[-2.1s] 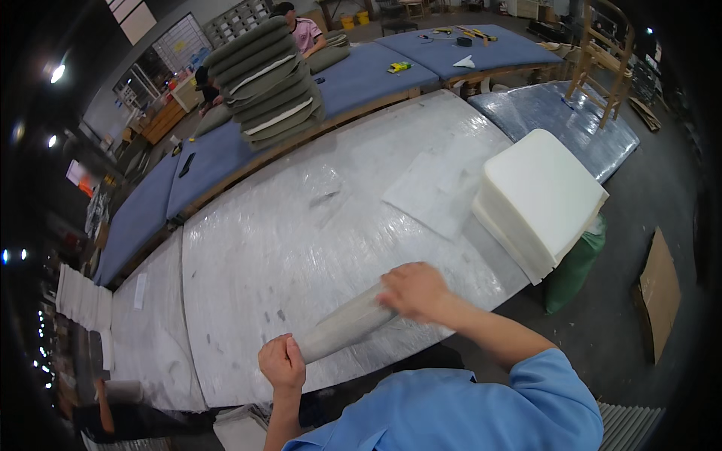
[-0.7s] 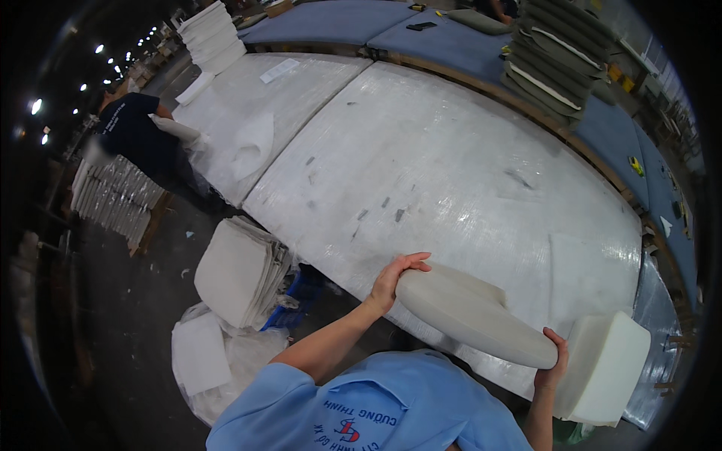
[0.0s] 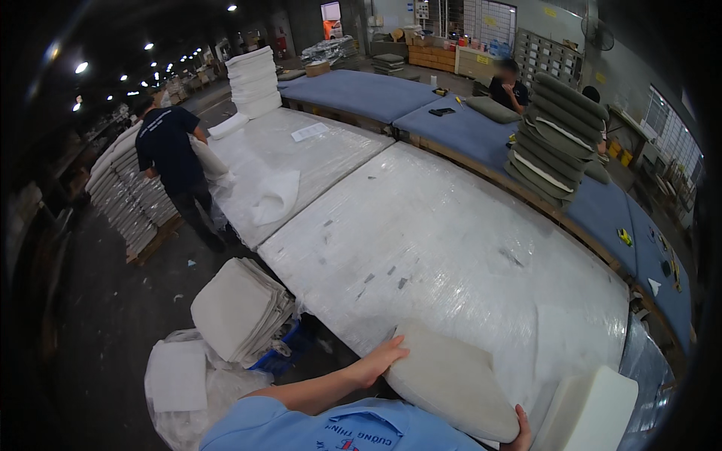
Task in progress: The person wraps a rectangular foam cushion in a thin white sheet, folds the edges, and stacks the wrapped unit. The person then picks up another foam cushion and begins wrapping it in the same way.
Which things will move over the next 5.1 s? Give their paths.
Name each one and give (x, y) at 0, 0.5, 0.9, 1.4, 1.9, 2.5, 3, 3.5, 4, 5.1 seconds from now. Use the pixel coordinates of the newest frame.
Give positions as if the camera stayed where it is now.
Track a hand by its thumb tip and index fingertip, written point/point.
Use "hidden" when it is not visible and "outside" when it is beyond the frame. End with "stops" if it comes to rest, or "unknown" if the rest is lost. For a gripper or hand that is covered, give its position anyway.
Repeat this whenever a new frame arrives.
beige fabric-covered cushion: (451, 381) (437, 385) (432, 394) (431, 397) (427, 403) (443, 363) (468, 353) (495, 360) (502, 352) (492, 337)
left hand: (406, 348)/(404, 339) (400, 358)/(380, 358) (396, 357)/(370, 357) (395, 343)/(374, 348) (391, 343)/(381, 349) (411, 332)/(410, 320) (490, 318)/(488, 291) (518, 331)/(515, 299) (544, 295)/(536, 280) (515, 270)/(519, 263)
right hand: (521, 414)/(516, 406) (496, 400)/(501, 403) (487, 382)/(490, 401) (487, 372)/(492, 392) (484, 368)/(488, 384) (485, 345)/(485, 356) (482, 347)/(477, 344) (503, 370)/(507, 357) (506, 370)/(516, 355) (540, 250)/(537, 262)

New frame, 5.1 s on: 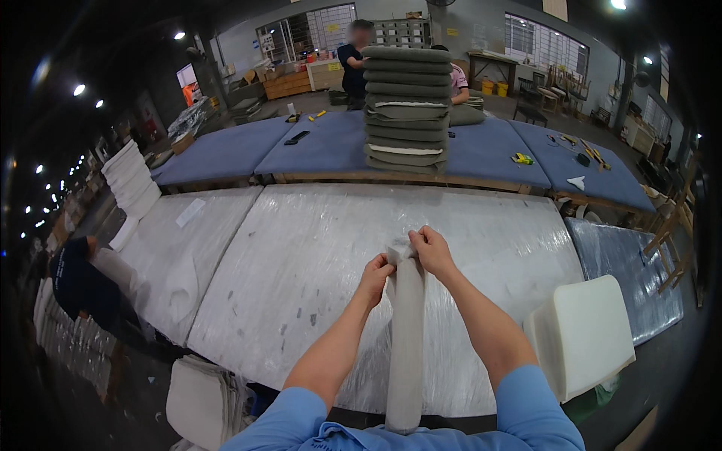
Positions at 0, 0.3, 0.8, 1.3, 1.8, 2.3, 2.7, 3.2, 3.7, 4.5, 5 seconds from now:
beige fabric-covered cushion: (406, 333) (408, 335) (417, 337) (416, 341) (421, 337) (431, 339) (447, 349) (441, 367) (407, 399) (403, 417) (403, 415)
left hand: (395, 262)/(399, 253) (397, 252)/(404, 252) (410, 246)/(424, 261) (401, 251)/(412, 261) (408, 225)/(413, 235) (419, 214)/(426, 230) (398, 313)/(391, 323) (373, 356)/(361, 357) (332, 400)/(322, 389) (390, 359)/(389, 352) (395, 356)/(395, 353)
right hand: (409, 231)/(414, 243) (413, 226)/(417, 240) (414, 229)/(421, 236) (412, 226)/(415, 244) (434, 244)/(415, 262) (448, 252)/(430, 262) (501, 270)/(484, 271) (510, 364)/(494, 364) (469, 389)/(480, 380) (443, 368)/(444, 365) (445, 366)/(446, 363)

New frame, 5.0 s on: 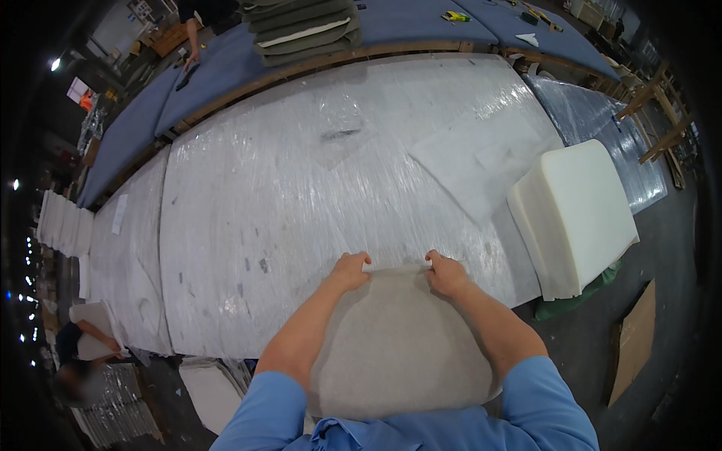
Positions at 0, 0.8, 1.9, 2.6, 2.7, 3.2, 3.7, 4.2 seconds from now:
left hand: (367, 274)/(366, 270) (351, 298)/(358, 289) (334, 299)/(339, 288) (326, 297)/(331, 288) (324, 296)/(328, 288) (324, 290)/(323, 285) (324, 294)/(322, 292) (339, 281)/(335, 281)
right hand: (429, 269)/(429, 264) (428, 291)/(431, 289) (428, 291)/(429, 289) (428, 290)/(429, 288) (428, 289)/(430, 288) (441, 267)/(442, 268) (433, 270)/(436, 266) (435, 253)/(440, 258)

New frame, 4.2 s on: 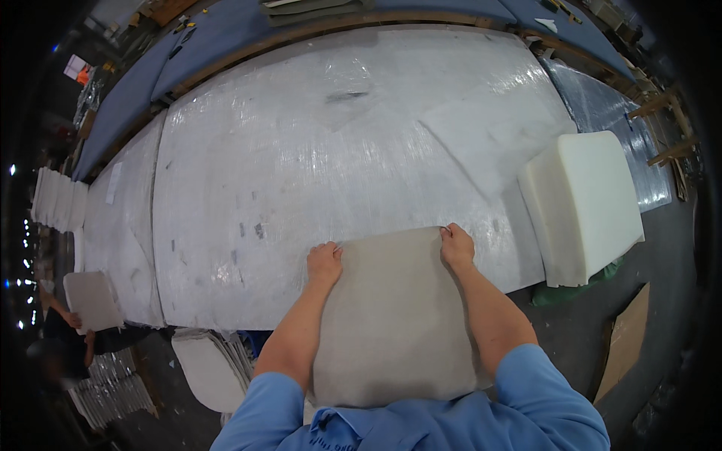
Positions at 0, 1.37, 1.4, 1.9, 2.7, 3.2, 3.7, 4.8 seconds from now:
beige fabric-covered cushion: (393, 316) (399, 311) (399, 310) (399, 307) (402, 302) (402, 308) (399, 302) (407, 303)
left hand: (340, 250)/(336, 250) (335, 233)/(331, 243) (334, 232)/(330, 242) (340, 229)/(334, 238) (383, 226)/(374, 234) (358, 238)/(350, 242) (334, 243)/(330, 241) (269, 322)/(276, 303)
right hand: (443, 228)/(447, 234) (434, 216)/(437, 223) (434, 216)/(437, 224) (431, 215)/(436, 222) (409, 222)/(415, 227) (428, 224)/(432, 222) (435, 218)/(437, 214) (523, 254)/(499, 246)

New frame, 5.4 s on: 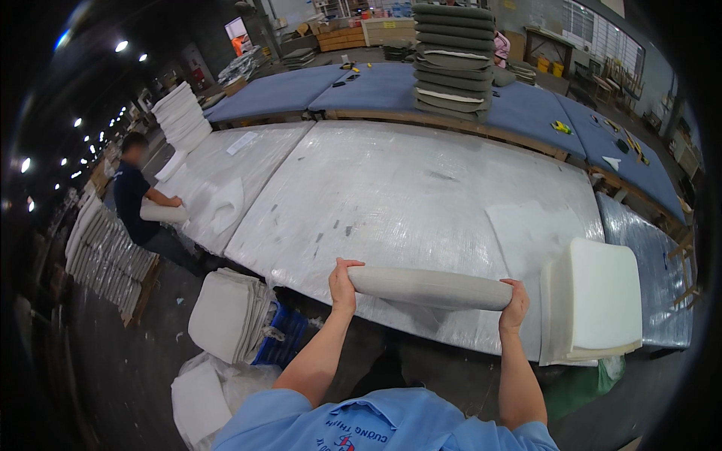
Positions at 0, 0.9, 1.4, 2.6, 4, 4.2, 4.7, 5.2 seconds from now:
beige fabric-covered cushion: (429, 290) (428, 274) (434, 273) (447, 267) (469, 278) (467, 278) (446, 294) (430, 313)
left hand: (338, 256)/(362, 265) (443, 277)/(440, 247) (441, 266)/(438, 243) (499, 273)/(498, 260) (494, 285)/(483, 288) (484, 289)/(475, 294) (470, 297)/(464, 300) (460, 299)/(456, 304)
right hand: (518, 283)/(503, 283) (475, 264)/(478, 257) (474, 254)/(478, 251) (511, 268)/(504, 264) (512, 290)/(497, 293) (513, 292)/(495, 296) (496, 297)/(481, 301) (479, 296)/(468, 302)

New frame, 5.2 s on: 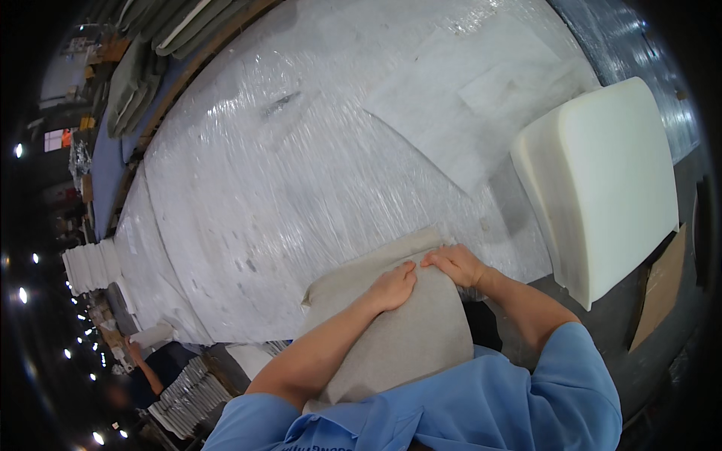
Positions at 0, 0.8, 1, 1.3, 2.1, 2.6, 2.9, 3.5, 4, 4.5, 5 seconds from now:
beige fabric-covered cushion: (386, 322) (390, 326) (390, 326) (393, 328) (395, 332) (389, 326) (390, 330) (394, 324) (363, 346) (343, 364) (325, 361)
left hand: (412, 273)/(413, 265) (415, 268)/(414, 260) (418, 270)/(416, 262) (421, 271)/(418, 260) (425, 271)/(422, 260) (391, 292)/(388, 277) (391, 289)/(389, 274) (353, 314)/(347, 294) (270, 351)/(284, 335) (355, 390)/(335, 375) (373, 367)/(344, 353)
right hand: (434, 258)/(425, 264) (417, 235)/(416, 226) (419, 232)/(420, 227) (422, 230)/(424, 225) (415, 218)/(421, 226) (411, 215)/(415, 223) (413, 217)/(418, 225) (460, 255)/(455, 250) (485, 331)/(450, 321) (475, 295)/(434, 290) (420, 331)/(427, 311)

